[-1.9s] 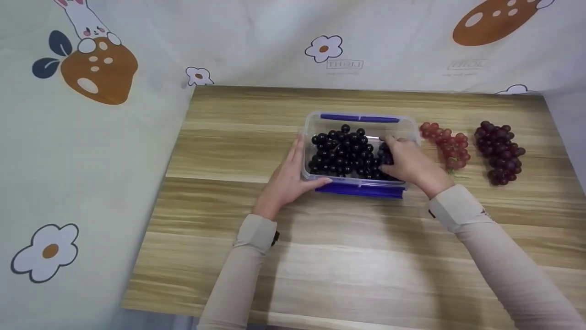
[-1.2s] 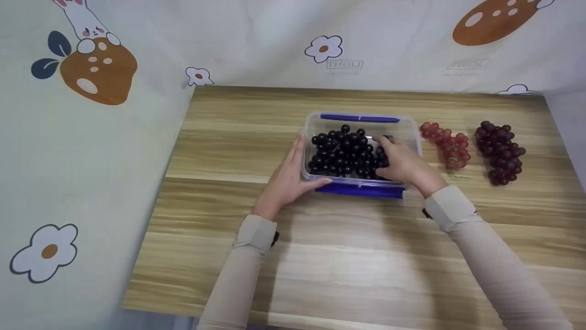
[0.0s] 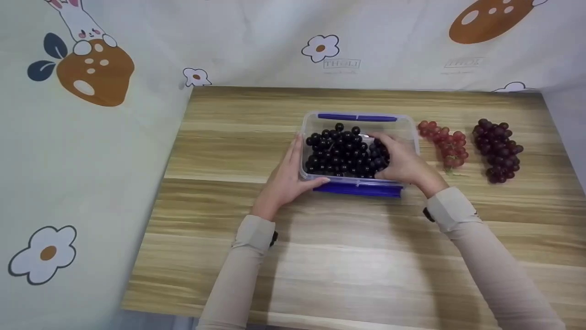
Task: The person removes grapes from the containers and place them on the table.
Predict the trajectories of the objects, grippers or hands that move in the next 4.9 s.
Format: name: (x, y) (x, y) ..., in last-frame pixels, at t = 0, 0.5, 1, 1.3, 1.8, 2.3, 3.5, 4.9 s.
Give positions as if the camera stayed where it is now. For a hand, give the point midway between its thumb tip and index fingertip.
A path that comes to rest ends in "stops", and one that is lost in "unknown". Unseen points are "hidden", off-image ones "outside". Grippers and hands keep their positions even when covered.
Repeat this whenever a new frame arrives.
small blue-black grape bunch: (380, 153) (378, 151) (378, 150) (378, 150) (379, 149) (380, 146) (391, 139) (423, 144)
right hand: (369, 158) (371, 156) (371, 152) (373, 150) (372, 147) (374, 144) (385, 136) (417, 139)

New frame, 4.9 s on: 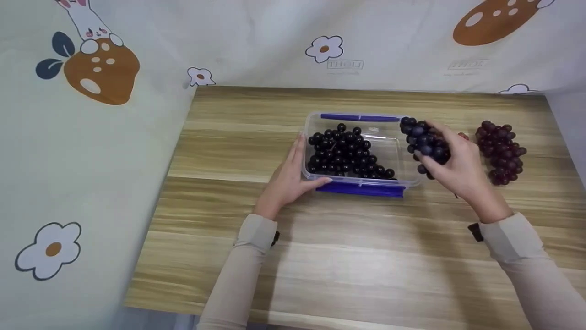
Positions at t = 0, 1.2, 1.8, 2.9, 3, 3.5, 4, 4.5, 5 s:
small blue-black grape bunch: (427, 145) (449, 154) (459, 164) (462, 186) (462, 188) (458, 197) (452, 206) (452, 210) (452, 211)
right hand: (420, 140) (444, 150) (452, 159) (456, 184) (456, 186) (454, 196) (449, 203) (448, 208) (449, 211)

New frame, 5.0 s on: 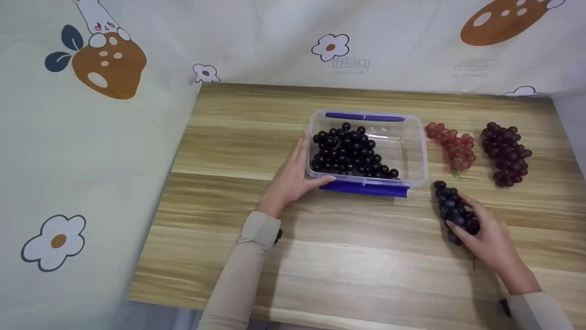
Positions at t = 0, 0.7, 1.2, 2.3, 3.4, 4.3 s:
small blue-black grape bunch: (456, 212) (455, 212) (456, 212) (444, 218) stops
right hand: (453, 212) (451, 210) (451, 207) (444, 189) (430, 171) (412, 159)

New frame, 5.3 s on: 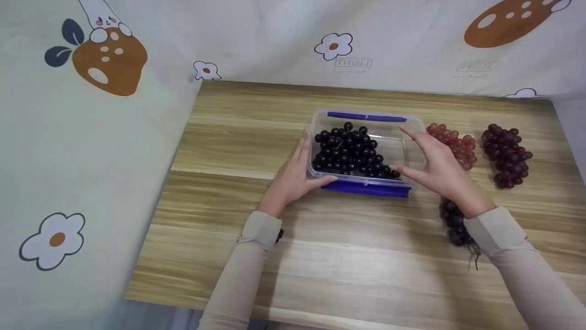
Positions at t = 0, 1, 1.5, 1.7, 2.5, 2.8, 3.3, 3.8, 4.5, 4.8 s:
right hand: (393, 150) (374, 144) (366, 143) (362, 142) (349, 141) (347, 142) (343, 143) stops

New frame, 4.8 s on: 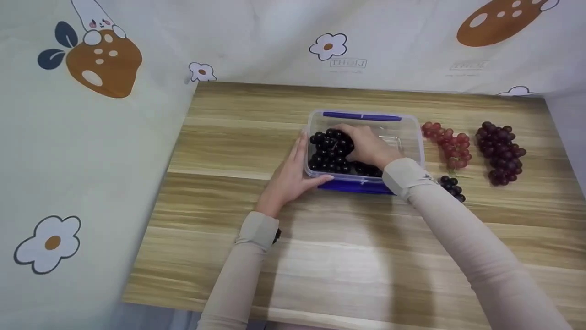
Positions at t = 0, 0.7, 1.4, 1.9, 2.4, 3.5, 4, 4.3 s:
large glossy black grape bunch: (344, 151) (344, 152) (346, 151) (348, 147) (353, 141) (359, 132) (363, 125) (368, 122)
right hand: (336, 145) (336, 144) (338, 142) (340, 136) (345, 130) (352, 119) (359, 111) (363, 108)

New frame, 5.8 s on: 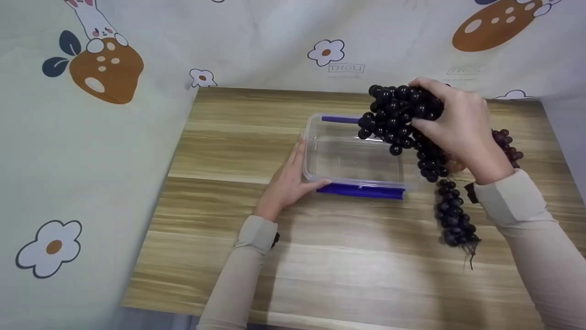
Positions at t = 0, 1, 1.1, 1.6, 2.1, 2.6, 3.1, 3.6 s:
large glossy black grape bunch: (406, 121) (434, 126) (437, 127) (448, 130) (458, 136) (471, 144) (488, 152) (501, 165)
right hand: (409, 103) (443, 110) (446, 111) (457, 112) (470, 118) (484, 127) (505, 135) (515, 146)

